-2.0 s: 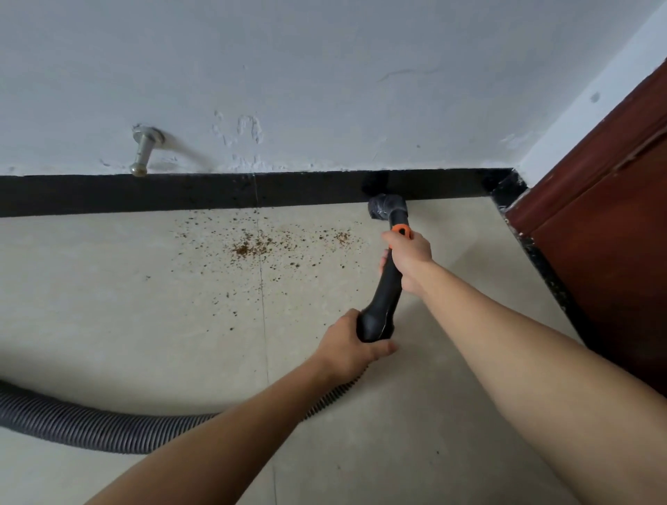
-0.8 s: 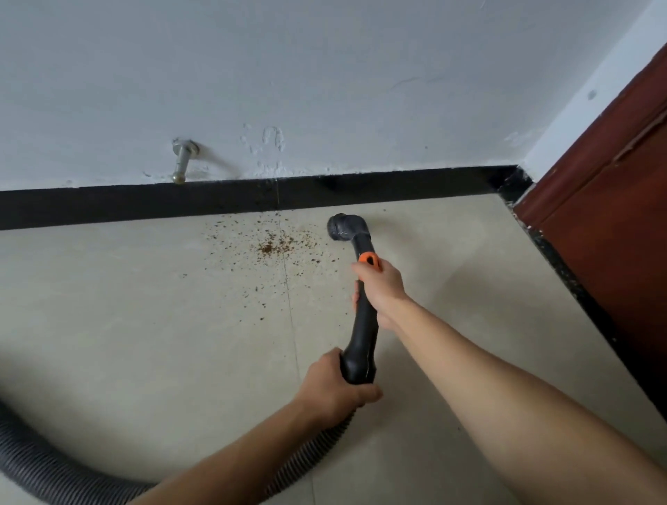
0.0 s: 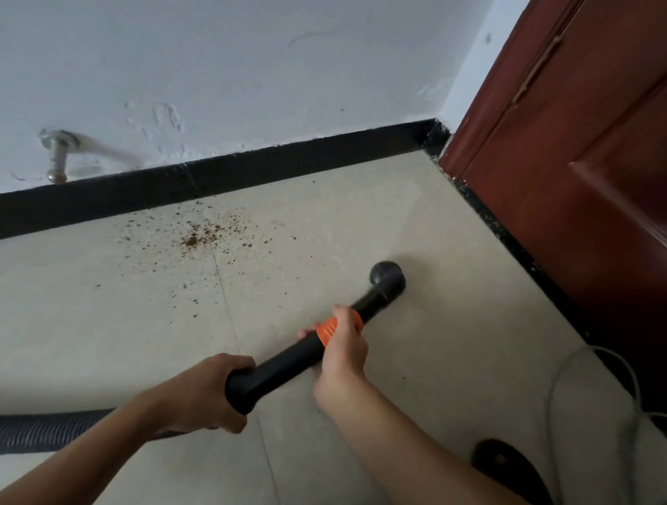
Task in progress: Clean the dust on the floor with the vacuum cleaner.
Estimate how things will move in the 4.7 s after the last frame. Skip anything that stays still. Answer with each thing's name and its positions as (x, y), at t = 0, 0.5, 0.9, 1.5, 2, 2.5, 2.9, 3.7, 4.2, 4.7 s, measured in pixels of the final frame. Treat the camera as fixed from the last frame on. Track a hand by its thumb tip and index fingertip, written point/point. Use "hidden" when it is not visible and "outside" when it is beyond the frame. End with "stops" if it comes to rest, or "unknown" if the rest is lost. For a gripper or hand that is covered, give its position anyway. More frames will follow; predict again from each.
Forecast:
vacuum hose with black wand and brush nozzle: (276, 371) (297, 344) (269, 276) (229, 323) (208, 312) (203, 314) (195, 330) (47, 451) (114, 406) (157, 376)
left hand: (240, 426)/(252, 398) (263, 381)/(271, 358) (258, 316)/(254, 296) (207, 361)/(205, 343) (187, 360)/(183, 339) (183, 362)/(180, 341) (164, 375)/(170, 353) outside/(17, 496) (65, 467)/(83, 438) (129, 432)/(130, 418)
right hand: (327, 308)/(324, 319) (350, 296)/(346, 309) (290, 217)/(294, 232) (274, 266)/(272, 277) (245, 249)/(247, 266) (239, 251)/(244, 269) (238, 281)/(243, 293) (105, 369)/(113, 383) (165, 337)/(173, 354) (195, 305)/(203, 317)

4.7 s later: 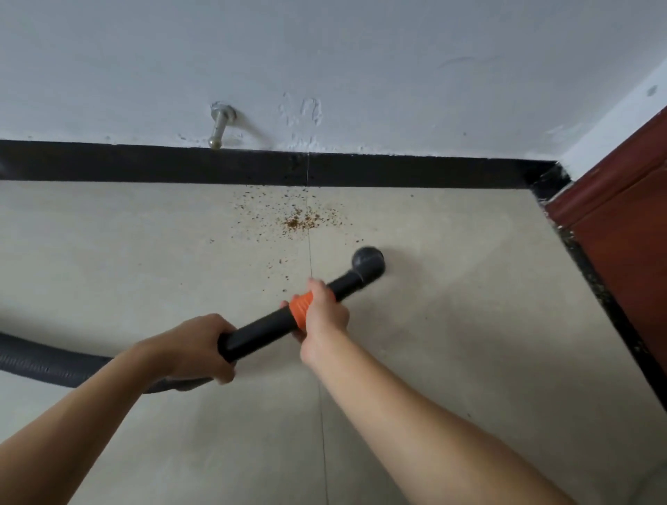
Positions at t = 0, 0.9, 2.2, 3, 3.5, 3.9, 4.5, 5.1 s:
vacuum hose with black wand and brush nozzle: (257, 334) (308, 351) (105, 336) (93, 262) (78, 236) (86, 252) (106, 255) (176, 339)
left hand: (226, 374)/(229, 362) (283, 362)/(282, 356) (73, 338)/(77, 339) (57, 246)/(63, 251) (56, 255)/(44, 247) (81, 288)/(77, 285) (122, 275)/(108, 290) (240, 360)/(229, 363)
right hand: (300, 281)/(304, 294) (398, 311)/(394, 322) (211, 284)/(206, 298) (189, 289)/(193, 272) (157, 233)/(175, 188) (120, 190)/(132, 205) (107, 204)/(128, 206) (130, 302)/(147, 282)

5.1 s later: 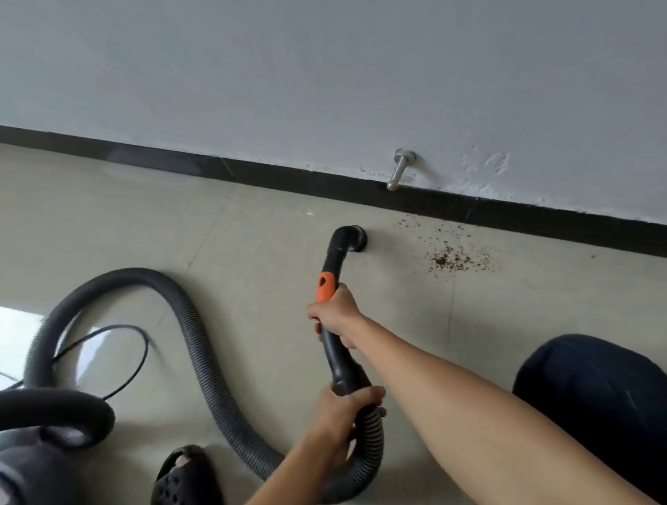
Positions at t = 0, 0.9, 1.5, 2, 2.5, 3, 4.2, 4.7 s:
vacuum hose with black wand and brush nozzle: (338, 356) (318, 418) (381, 336) (405, 337) (372, 347) (382, 357) (339, 414) (381, 389)
left hand: (386, 400)/(372, 390) (362, 478)/(356, 463) (421, 374)/(408, 370) (438, 381)/(424, 374) (413, 386)/(397, 384) (413, 405)/(400, 398) (380, 467)/(367, 453) (399, 439)/(387, 419)
right hand: (311, 315)/(321, 299) (291, 363)/(303, 344) (361, 288)/(374, 276) (395, 285)/(408, 277) (355, 293)/(367, 281) (376, 299)/(388, 289) (325, 348)/(337, 332) (383, 342)/(394, 332)

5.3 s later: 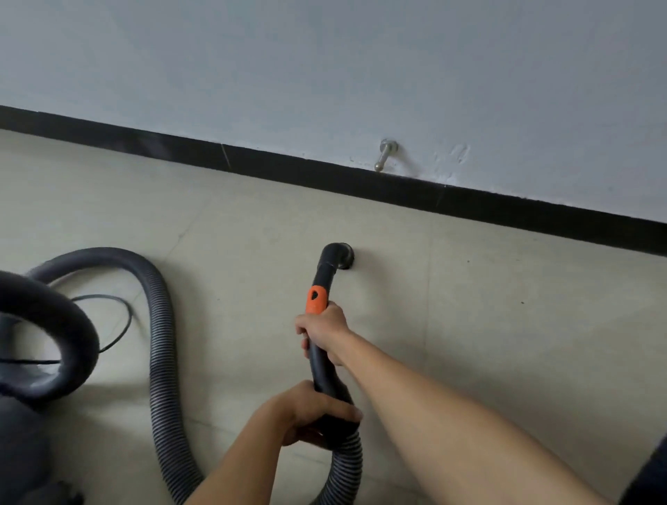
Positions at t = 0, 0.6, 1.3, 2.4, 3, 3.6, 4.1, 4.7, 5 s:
vacuum hose with black wand and brush nozzle: (323, 372) (315, 382) (402, 382) (412, 338) (430, 361) (404, 312) (555, 314) (568, 314) (526, 326)
left hand: (362, 425)/(350, 411) (354, 420)/(344, 413) (435, 432)/(417, 421) (407, 384)/(401, 372) (418, 402)/(410, 387) (433, 349)/(416, 350) (584, 354)/(566, 347) (580, 354)/(566, 345) (541, 365)/(517, 360)
right hand: (300, 332)/(307, 318) (285, 333)/(296, 317) (388, 325)/(396, 317) (427, 299)/(438, 301) (460, 326)/(468, 330) (395, 270)/(403, 267) (547, 279)/(551, 277) (570, 279)/(576, 278) (532, 288)/(539, 289)

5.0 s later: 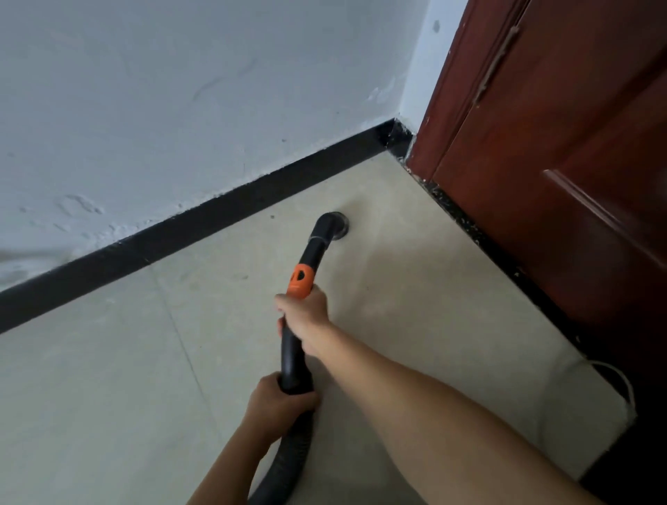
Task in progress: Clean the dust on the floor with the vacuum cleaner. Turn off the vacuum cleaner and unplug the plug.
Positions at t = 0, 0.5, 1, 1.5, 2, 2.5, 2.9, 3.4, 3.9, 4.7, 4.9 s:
vacuum hose with black wand and brush nozzle: (293, 359) (332, 401) (183, 446) hidden hidden hidden hidden hidden hidden hidden hidden
left hand: (319, 405)/(307, 396) (330, 456)/(320, 427) outside/(168, 479) unknown
right hand: (278, 306)/(287, 299) (349, 348)/(357, 348) (192, 393)/(201, 392) outside unknown

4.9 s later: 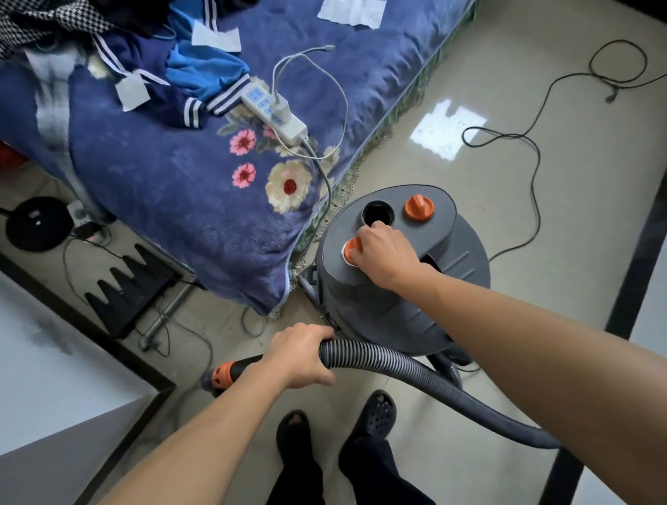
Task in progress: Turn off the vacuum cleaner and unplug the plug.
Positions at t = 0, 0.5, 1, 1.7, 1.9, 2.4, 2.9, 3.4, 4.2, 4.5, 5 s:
vacuum hose with black wand and brush nozzle: (247, 367) (248, 352) (265, 352) (378, 345) (312, 382) (307, 462) (393, 366) (473, 479) (592, 501) outside (591, 342)
left hand: (329, 375)/(326, 353) (328, 367)/(326, 342) (344, 369)/(341, 346) (357, 369)/(358, 345) (372, 362)/(378, 343) (383, 405)/(366, 392) (364, 276)/(356, 274) (359, 243)/(352, 247) (308, 434)/(296, 417) (350, 355)/(340, 350) (348, 412)/(338, 418)
right hand: (361, 244)/(369, 248) (359, 247)/(356, 236) (415, 207)/(429, 210) (484, 297)/(482, 287) (558, 374)/(589, 376) (549, 230)/(527, 242) (391, 395)/(390, 357) (492, 497)/(488, 474) (551, 488)/(551, 488) outside (582, 341)/(572, 346)

